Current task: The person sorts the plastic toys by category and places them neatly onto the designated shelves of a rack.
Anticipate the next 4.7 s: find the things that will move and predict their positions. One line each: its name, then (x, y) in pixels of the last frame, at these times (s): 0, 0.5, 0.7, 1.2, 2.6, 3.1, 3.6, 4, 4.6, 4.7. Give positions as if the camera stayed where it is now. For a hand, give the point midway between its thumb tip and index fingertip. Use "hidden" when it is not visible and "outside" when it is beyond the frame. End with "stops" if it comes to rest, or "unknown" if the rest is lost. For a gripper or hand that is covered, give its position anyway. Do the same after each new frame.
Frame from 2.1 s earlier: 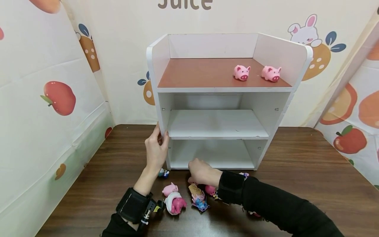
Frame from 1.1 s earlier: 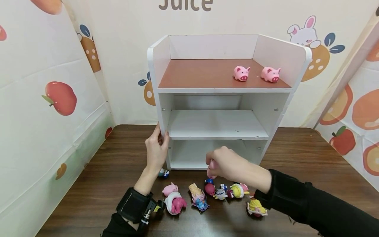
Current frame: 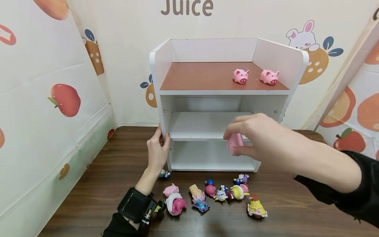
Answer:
pink toy pig: (235, 144) (225, 107) (221, 94) (217, 77) (210, 77) stops
right hand: (229, 149) (220, 111) (217, 98) (212, 78) (204, 68) (208, 62) (252, 54) (280, 73) (301, 96) (297, 97)

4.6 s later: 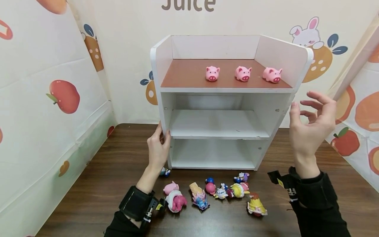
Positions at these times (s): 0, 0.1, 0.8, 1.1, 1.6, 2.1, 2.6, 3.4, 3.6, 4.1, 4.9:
pink toy pig: (171, 188) (171, 188) (171, 188) (171, 188) (171, 188) (171, 188) (171, 188) (174, 185) (175, 184) (180, 180) (179, 179)
left hand: (166, 125) (166, 125) (166, 125) (166, 125) (167, 128) (167, 154) (173, 180) (176, 187) (177, 186) (184, 183) (182, 183)
right hand: (305, 96) (301, 98) (278, 112) stops

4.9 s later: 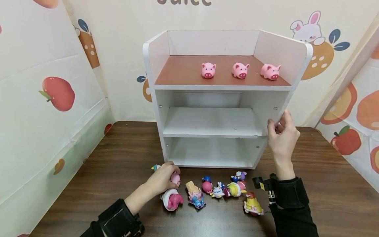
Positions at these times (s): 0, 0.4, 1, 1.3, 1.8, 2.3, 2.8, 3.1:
pink toy pig: (175, 178) (175, 179) (178, 172) (179, 167) (182, 146) (180, 109) (178, 81) (177, 75)
left hand: (178, 182) (178, 182) (180, 173) (182, 168) (187, 150) (183, 113) (183, 83) (182, 76)

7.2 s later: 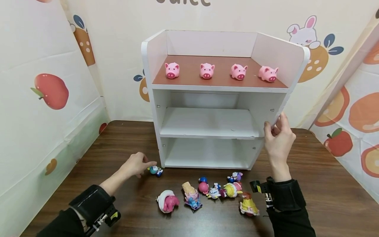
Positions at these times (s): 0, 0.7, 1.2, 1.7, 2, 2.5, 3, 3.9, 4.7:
Doraemon figurine with teal horned hat: (156, 170) (156, 171) (154, 170) (157, 171) (163, 167) (170, 147) (175, 129) (175, 121) (176, 121)
left hand: (150, 166) (154, 169) (153, 168) (157, 172) (163, 168) (171, 147) (176, 127) (173, 117) (176, 120)

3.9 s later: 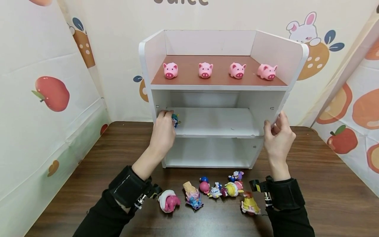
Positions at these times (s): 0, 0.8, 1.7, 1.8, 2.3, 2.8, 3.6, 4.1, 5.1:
left hand: (172, 117) (176, 120) (208, 160) (212, 167) (210, 188) (207, 189) (207, 189) (208, 184) (207, 180)

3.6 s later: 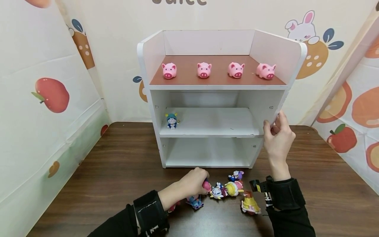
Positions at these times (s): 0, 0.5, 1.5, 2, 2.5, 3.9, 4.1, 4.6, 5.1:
Doraemon figurine with pink hat: (206, 186) (205, 180) (206, 179) (206, 179) (208, 171) (202, 123) (200, 120) stops
left hand: (207, 189) (208, 183) (207, 179) (206, 182) (208, 174) (204, 123) (203, 120) (203, 118) (202, 116)

